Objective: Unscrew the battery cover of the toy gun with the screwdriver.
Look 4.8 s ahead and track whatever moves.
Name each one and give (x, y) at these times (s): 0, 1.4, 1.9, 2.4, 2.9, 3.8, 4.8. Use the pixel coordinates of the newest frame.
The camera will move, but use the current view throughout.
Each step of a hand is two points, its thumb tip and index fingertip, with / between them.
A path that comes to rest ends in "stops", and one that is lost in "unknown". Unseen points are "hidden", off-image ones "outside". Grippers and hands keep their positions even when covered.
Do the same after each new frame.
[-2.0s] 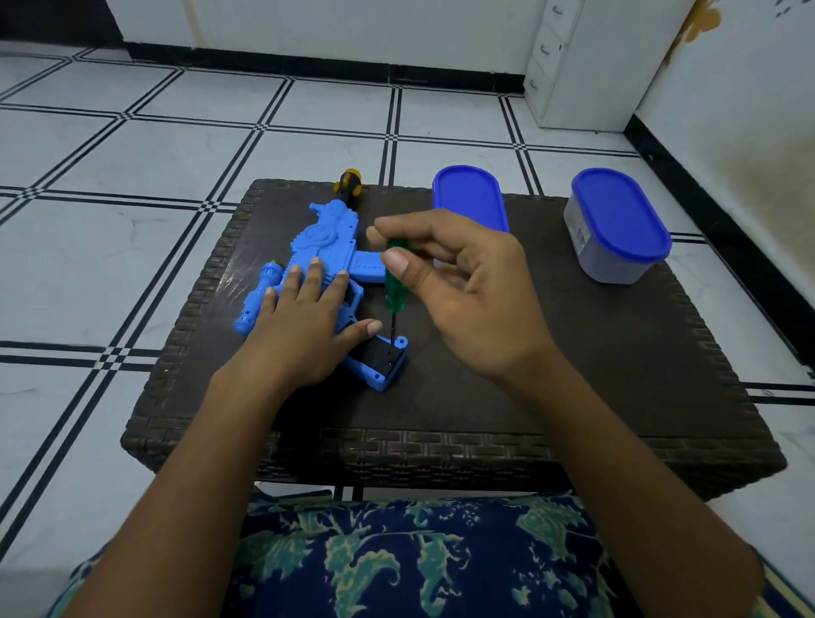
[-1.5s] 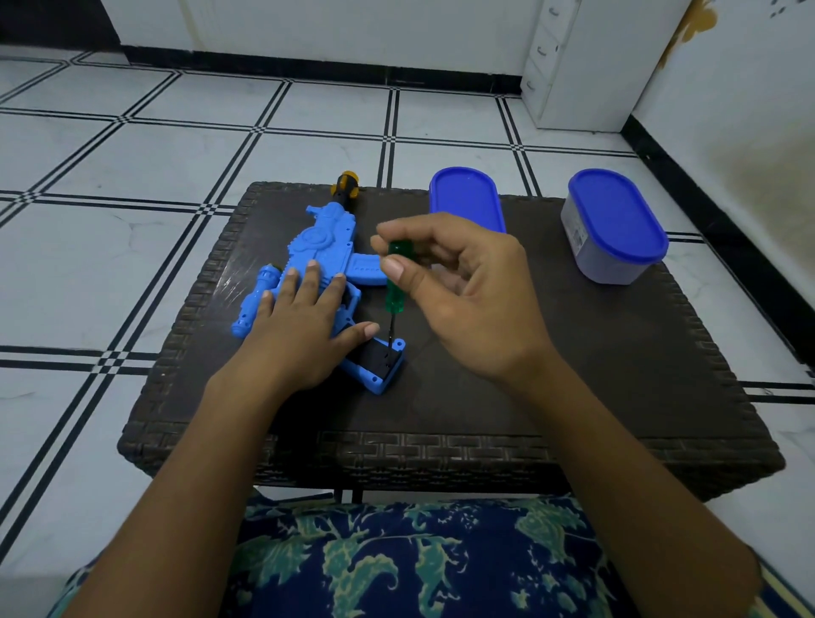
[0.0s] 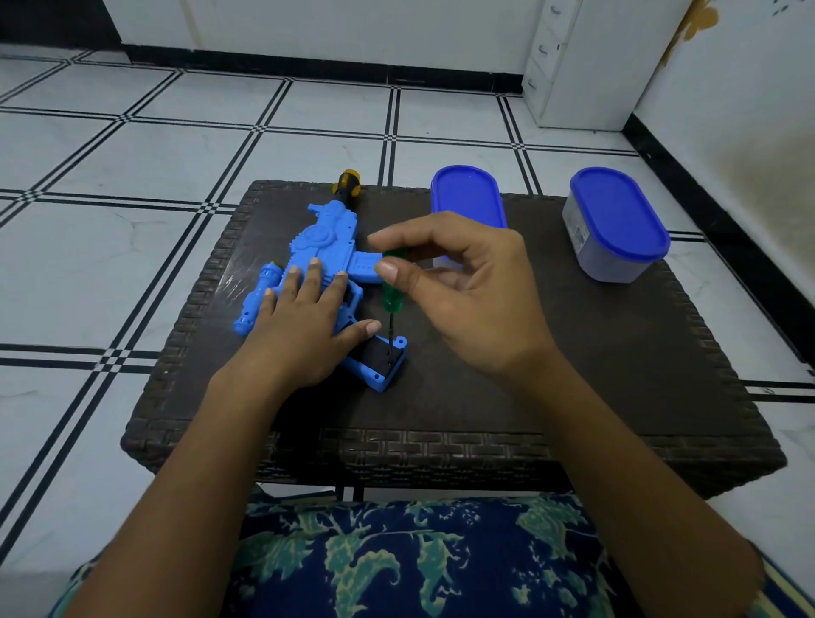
blue toy gun: (320, 268) (320, 266) (321, 266) (319, 266) (319, 266) (312, 277) (338, 233)
green-handled screwdriver: (392, 296) (392, 294) (392, 294) (400, 292) (414, 285) (434, 323) (536, 359)
left hand: (372, 320)/(341, 263) (373, 319)/(341, 261) (374, 319)/(342, 261) (373, 319)/(342, 262) (372, 319)/(341, 263) (398, 395)/(397, 323) (424, 295)/(396, 233)
right hand: (386, 267)/(379, 243) (393, 258)/(381, 235) (384, 262)/(379, 240) (391, 261)/(394, 239) (406, 247)/(411, 226) (442, 330)/(419, 314) (419, 312)/(416, 288)

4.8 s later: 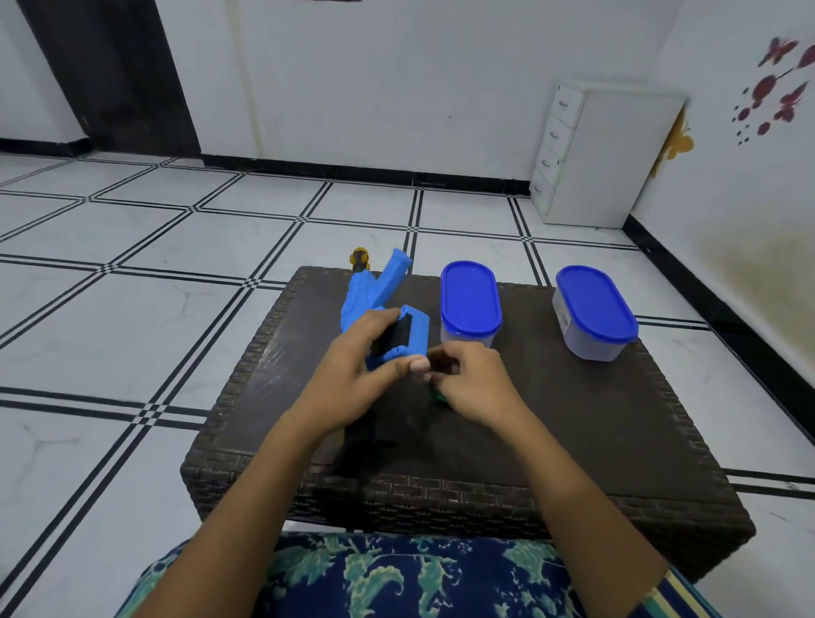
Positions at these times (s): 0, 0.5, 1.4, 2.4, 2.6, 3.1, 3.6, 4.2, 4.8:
blue toy gun: (369, 312) (385, 335) (397, 338) (393, 334) (399, 335) (390, 334) (392, 332) (381, 332) (374, 335)
left hand: (429, 360)/(411, 313) (329, 310)/(346, 302) (344, 350)/(326, 305) (329, 339)/(320, 283) (348, 366)/(353, 342) (333, 350)/(339, 308) (341, 378)/(348, 337) (343, 348)/(304, 303) (417, 346)/(398, 276)
right hand: (427, 376)/(425, 356) (403, 358)/(393, 368) (429, 350)/(417, 357) (429, 340)/(419, 345) (429, 341)/(418, 349) (426, 339)/(416, 347) (425, 339)/(415, 345) (416, 349)/(402, 359) (405, 351)/(382, 376)

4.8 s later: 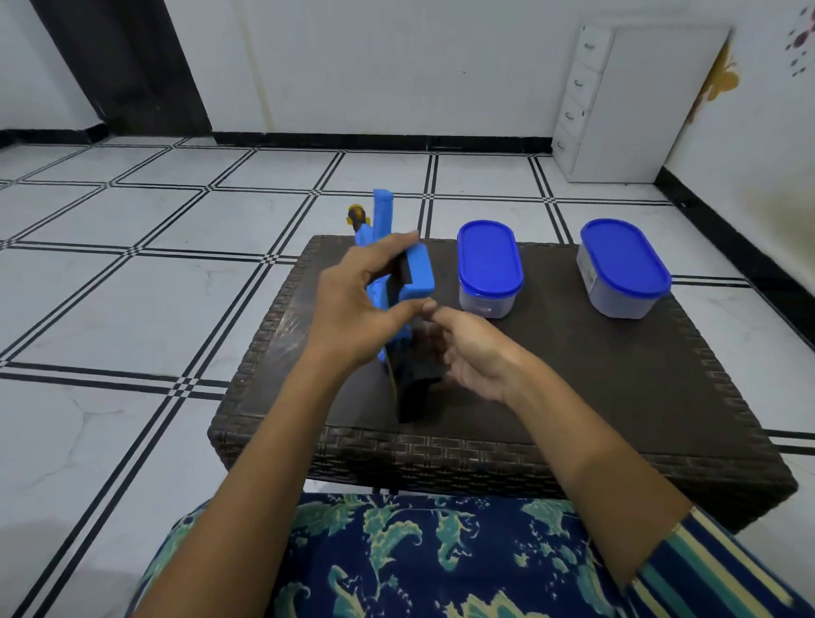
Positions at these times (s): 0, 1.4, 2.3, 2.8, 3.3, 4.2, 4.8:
blue toy gun: (388, 296) (352, 307) stops
green-handled screwdriver: hidden (466, 349) (442, 301) (431, 304) (428, 305) stops
left hand: (432, 305)/(410, 232) (418, 393)/(427, 347) stops
right hand: (421, 312)/(399, 338) (459, 359)/(471, 346) (454, 271)/(449, 269) (440, 276)/(437, 266) (431, 278)/(432, 263) (417, 280)/(417, 263) (417, 279)/(419, 261)

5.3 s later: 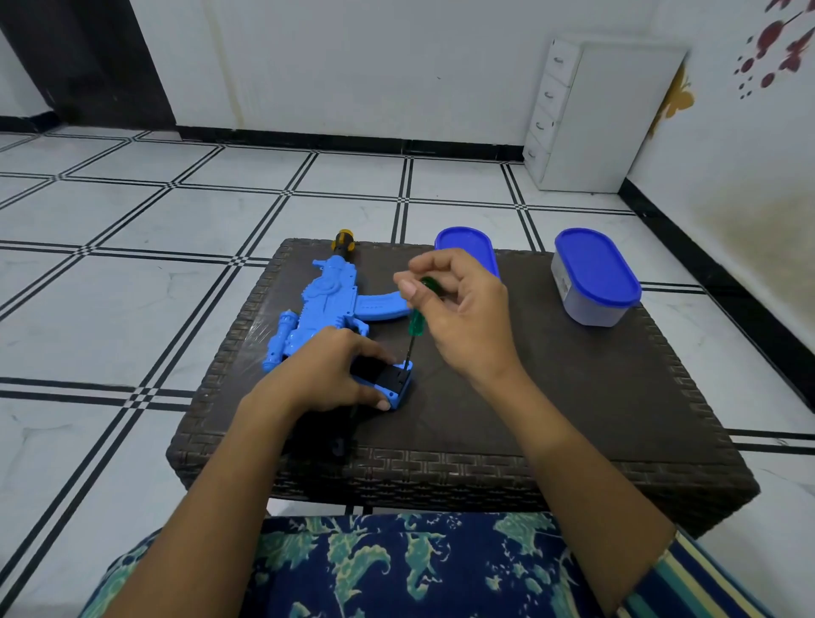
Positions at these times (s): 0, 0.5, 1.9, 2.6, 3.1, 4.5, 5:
left hand: (389, 402)/(397, 355) (389, 403)/(398, 355) (389, 403)/(397, 355) (390, 403)/(398, 355) (393, 406)/(398, 357) (409, 407)/(399, 359) (409, 406)/(400, 358)
right hand: (403, 282)/(414, 271) (405, 279)/(387, 260) (394, 289)/(404, 274) (405, 287)/(397, 272) (400, 291)/(406, 278) (405, 286)/(414, 277) (404, 292)/(413, 279)

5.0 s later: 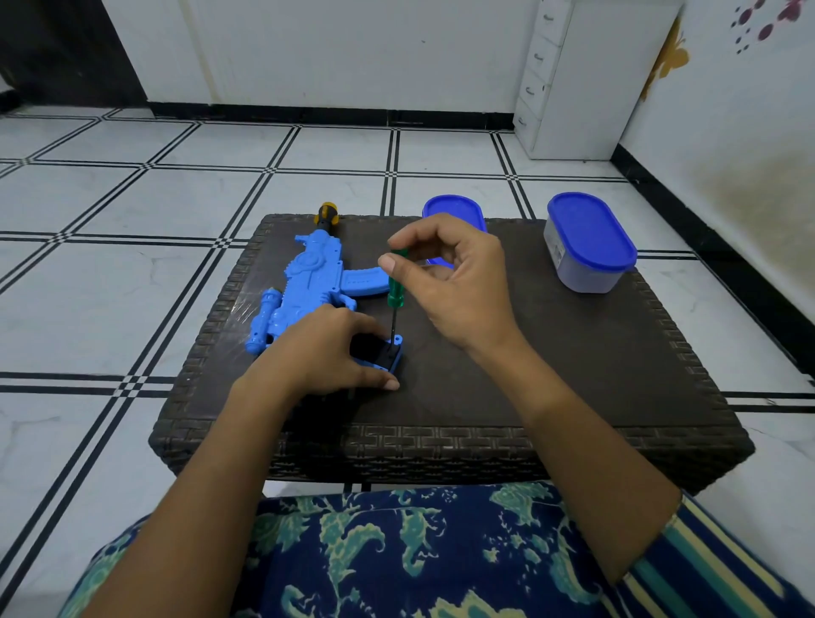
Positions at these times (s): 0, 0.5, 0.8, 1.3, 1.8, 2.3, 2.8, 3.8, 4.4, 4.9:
green-handled screwdriver: (396, 296) (397, 294) (394, 295) (393, 295) (390, 293) (388, 295) (388, 297) (395, 293) (401, 288) (430, 291)
left hand: (400, 381)/(390, 332) (399, 381)/(390, 333) (400, 381)/(389, 334) (400, 380)/(387, 334) (399, 380)/(387, 335) (400, 379)/(387, 337) (400, 379)/(387, 338) (400, 379)/(391, 336) (399, 380)/(392, 335) (408, 367)/(385, 343)
right hand: (388, 261)/(397, 246) (390, 257)/(398, 246) (384, 260)/(394, 246) (379, 266)/(387, 252) (385, 261)/(383, 245) (383, 265)/(383, 251) (381, 260)/(372, 262) (393, 255)/(385, 237) (394, 256)/(396, 237) (415, 259)/(412, 242)

